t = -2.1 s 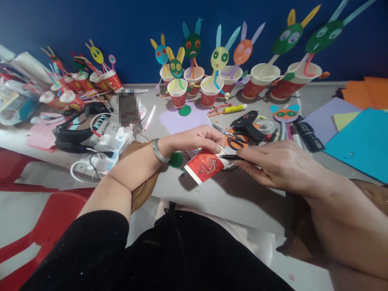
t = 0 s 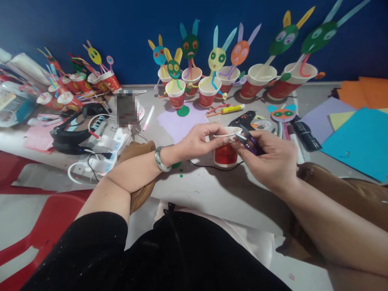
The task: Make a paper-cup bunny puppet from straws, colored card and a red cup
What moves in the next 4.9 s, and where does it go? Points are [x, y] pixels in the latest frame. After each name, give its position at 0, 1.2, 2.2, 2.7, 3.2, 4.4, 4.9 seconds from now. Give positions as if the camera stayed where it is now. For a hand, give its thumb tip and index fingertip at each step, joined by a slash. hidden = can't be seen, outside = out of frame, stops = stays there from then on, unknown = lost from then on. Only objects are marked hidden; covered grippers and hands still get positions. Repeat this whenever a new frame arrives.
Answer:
red paper cup: [226, 149] [225, 135] [226, 136] [228, 137] [228, 137] [233, 136] [212, 118]
black thread snips: [246, 141] [245, 134] [242, 138] [242, 137] [242, 138] [251, 124] [209, 176]
left hand: [238, 144]/[224, 144] [230, 124]/[220, 129] [228, 125]/[222, 130] [228, 125]/[223, 131] [228, 126]/[222, 131] [228, 124]/[224, 128] [212, 110]/[207, 113]
right hand: [229, 142]/[233, 139] [234, 135]/[242, 138] [231, 138]/[239, 141] [232, 138]/[241, 140] [233, 137]/[238, 140] [245, 127]/[252, 135] [206, 179]/[215, 178]

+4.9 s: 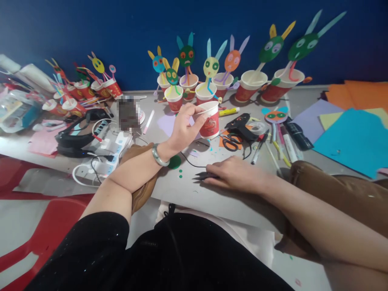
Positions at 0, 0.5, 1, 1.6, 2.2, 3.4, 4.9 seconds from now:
red paper cup: [209, 120] [212, 117] [223, 127] [220, 138] [184, 102] [202, 116] [222, 134]
orange bunny head with blue ears on straws: [276, 117] [276, 117] [276, 117] [276, 117] [276, 117] [276, 117] outside
left hand: [208, 113]/[204, 116] [214, 130]/[212, 129] [217, 141]/[219, 140] [224, 157]/[230, 116] [194, 93]/[184, 82] [213, 123]/[209, 96] [220, 148]/[224, 121]
right hand: [205, 179]/[214, 178] [206, 187]/[206, 180] [227, 147]/[225, 137] [226, 151]/[225, 151] outside unknown

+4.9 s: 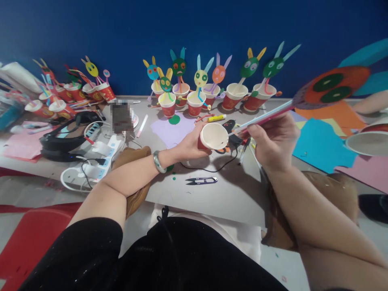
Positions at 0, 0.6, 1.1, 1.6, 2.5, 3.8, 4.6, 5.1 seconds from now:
red paper cup: [212, 137] [213, 145] [214, 146] [215, 147] [216, 147] stops
orange bunny head with blue ears on straws: [330, 87] [266, 145] [248, 148] [249, 147] [246, 141] [252, 144] [253, 143] [265, 141]
left hand: [211, 151]/[213, 125] [218, 162]/[215, 130] [219, 164]/[215, 133] [220, 166]/[215, 133] [217, 166]/[220, 135] [214, 165]/[222, 135] [220, 168]/[222, 134] [223, 168]/[224, 135]
right hand: [246, 126]/[261, 122] [218, 144]/[219, 143] [216, 144]/[216, 147] [216, 145]/[217, 146] [215, 146]/[215, 142] [213, 143]/[216, 139] [215, 152]/[216, 147] [218, 146]/[223, 146]

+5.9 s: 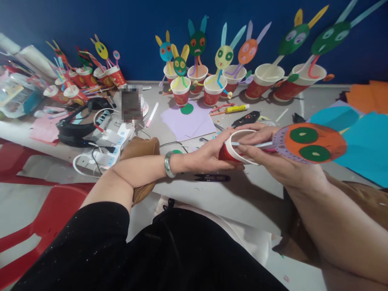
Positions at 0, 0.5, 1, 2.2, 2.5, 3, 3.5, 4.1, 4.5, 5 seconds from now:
red paper cup: [236, 147] [237, 150] [234, 148] [232, 146] [236, 132] [240, 129] [235, 135] [227, 141] [227, 140] [223, 145]
orange bunny head with blue ears on straws: [309, 144] [301, 143] [290, 142] [269, 126] [254, 102] [254, 93] [237, 115] [219, 125] [220, 119] [218, 129]
left hand: [240, 169]/[247, 131] [245, 171]/[260, 128] [241, 167]/[255, 131] [240, 167]/[245, 133] [243, 152]/[239, 122] [239, 149]/[239, 118] [229, 141]/[234, 115] [225, 140]/[224, 134] [232, 138]/[220, 134] [228, 149]/[226, 138]
right hand: [236, 146]/[244, 145] [234, 147]/[240, 147] [233, 146]/[233, 143] [232, 141]/[234, 137] [246, 134]/[259, 113] [229, 144]/[242, 119] [223, 149]/[237, 121] [216, 154]/[225, 128] [215, 152]/[226, 128] [213, 155]/[222, 132]

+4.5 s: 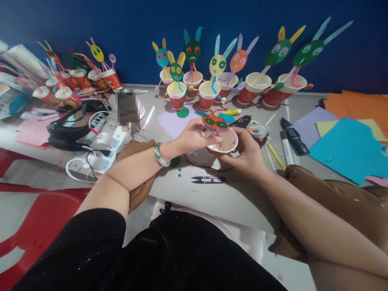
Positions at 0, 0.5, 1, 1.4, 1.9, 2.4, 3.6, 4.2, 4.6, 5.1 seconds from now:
orange bunny head with blue ears on straws: [215, 123] [214, 132] [211, 137] [210, 128] [206, 122] [201, 123] [207, 122] [199, 116] [202, 118] [207, 118]
left hand: [228, 141]/[216, 137] [224, 152]/[221, 141] [216, 152]/[211, 146] [220, 146]/[222, 136] [226, 141]/[222, 131] [230, 134]/[221, 133] [229, 135]/[222, 134] [227, 126]/[223, 130] stops
right hand: [212, 155]/[221, 131] [210, 157]/[218, 135] [209, 159]/[216, 138] [210, 157]/[217, 137] [212, 155]/[219, 136] [217, 152]/[225, 133] [213, 153]/[218, 134] [212, 150]/[224, 135] [215, 149]/[222, 137] [215, 149]/[221, 137]

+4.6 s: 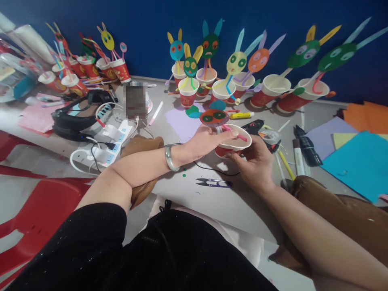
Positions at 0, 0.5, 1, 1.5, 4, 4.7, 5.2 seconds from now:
red paper cup: [233, 141] [233, 141] [233, 144] [234, 147] [220, 145] [228, 143] [239, 134]
orange bunny head with blue ears on straws: [214, 118] [220, 119] [223, 122] [227, 124] [233, 120] [247, 114] [272, 104]
right hand: [224, 151]/[233, 140] [225, 153]/[232, 140] [221, 155]/[227, 132] [220, 155]/[229, 130] [225, 147]/[230, 153] [232, 140]/[238, 148] [246, 140]/[250, 143]

